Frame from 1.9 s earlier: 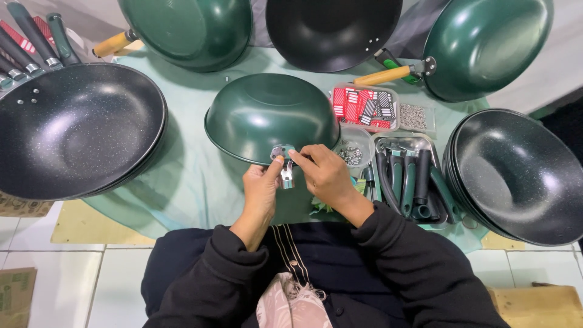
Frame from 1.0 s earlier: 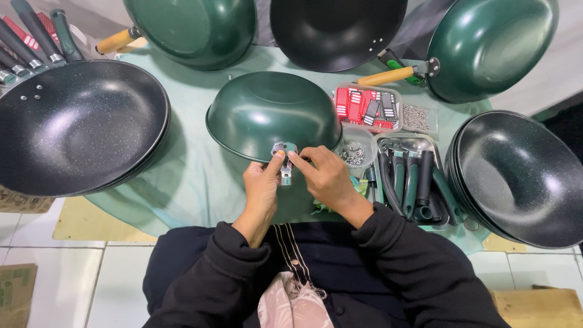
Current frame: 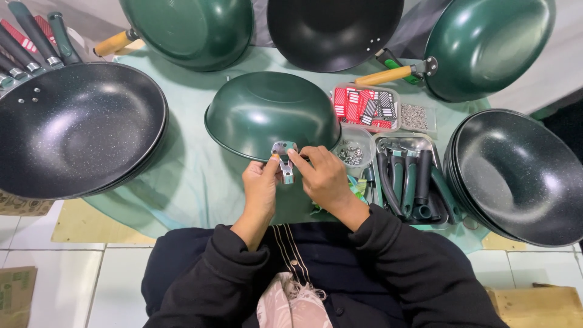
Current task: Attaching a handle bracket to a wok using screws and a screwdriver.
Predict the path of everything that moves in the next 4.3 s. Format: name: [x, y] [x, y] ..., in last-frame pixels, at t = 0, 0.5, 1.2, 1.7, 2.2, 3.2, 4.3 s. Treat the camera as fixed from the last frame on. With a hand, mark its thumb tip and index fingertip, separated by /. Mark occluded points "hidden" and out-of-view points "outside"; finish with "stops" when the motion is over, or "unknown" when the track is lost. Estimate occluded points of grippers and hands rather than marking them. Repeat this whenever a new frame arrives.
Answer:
left hand: [277, 157]/[275, 157] [278, 156]/[276, 155] [279, 155]/[275, 152] [282, 156]/[276, 152] [279, 157]/[274, 154] [278, 154]/[274, 149] [276, 148]/[269, 141]
right hand: [308, 158]/[288, 149] [305, 159]/[287, 149] [300, 197]/[297, 194] [289, 158]/[293, 152] [294, 157]/[294, 149] [297, 167]/[298, 148] [343, 149]/[341, 148]

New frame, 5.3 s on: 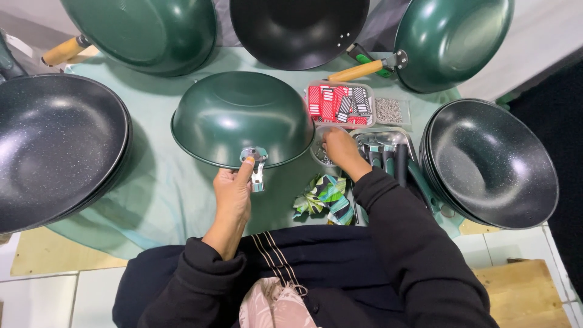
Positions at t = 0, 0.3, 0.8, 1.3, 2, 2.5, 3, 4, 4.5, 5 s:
right hand: [325, 145]/[325, 143] [322, 144]/[322, 141] [323, 145]/[324, 144] [288, 148]/[284, 140] [263, 163]/[262, 165] [262, 163]/[260, 166] [261, 164]/[262, 162] stops

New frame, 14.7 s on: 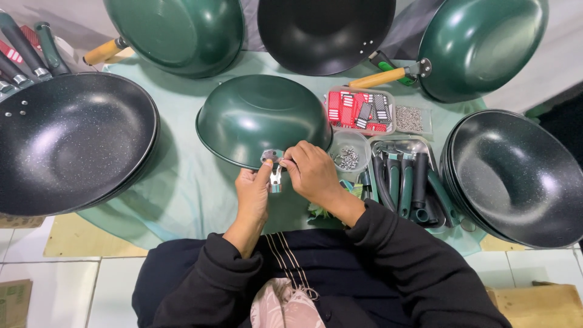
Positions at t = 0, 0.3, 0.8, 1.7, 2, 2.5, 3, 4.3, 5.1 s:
left hand: [266, 167]/[264, 165] [269, 164]/[266, 161] [269, 161]/[264, 155] [265, 161]/[260, 158] [265, 160]/[260, 158] [267, 159]/[262, 157] [267, 159]/[262, 157] [268, 160]/[261, 156] [269, 159]/[264, 152]
right hand: [281, 159]/[288, 160] [292, 149]/[298, 152] [346, 144]/[344, 142] [345, 137]/[345, 135] [324, 192]/[323, 190] [270, 170]/[277, 163] [281, 152]/[277, 148] [270, 181]/[267, 185] [271, 198]/[281, 198]

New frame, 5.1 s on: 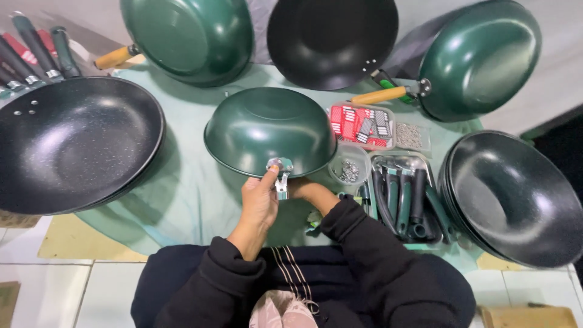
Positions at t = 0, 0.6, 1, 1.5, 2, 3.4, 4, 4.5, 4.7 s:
silver metal handle bracket: [281, 176] [278, 176] [277, 176] [277, 176] [279, 177] [280, 177] [283, 181] [282, 187] [282, 188]
left hand: [276, 168]/[272, 161] [271, 170]/[267, 166] [270, 169]/[263, 165] [269, 169]/[264, 165] [271, 168]/[265, 164] [274, 168]/[268, 164] [278, 171]/[272, 166] [278, 174]/[273, 172] [278, 175]/[273, 173]
right hand: [274, 206]/[284, 207] [362, 161]/[359, 159] [353, 161]/[348, 161] [349, 162]/[345, 162] [356, 159]/[347, 157] [340, 159]/[344, 157] [326, 151]/[320, 147] [280, 169]/[279, 170] [279, 173]/[281, 173]

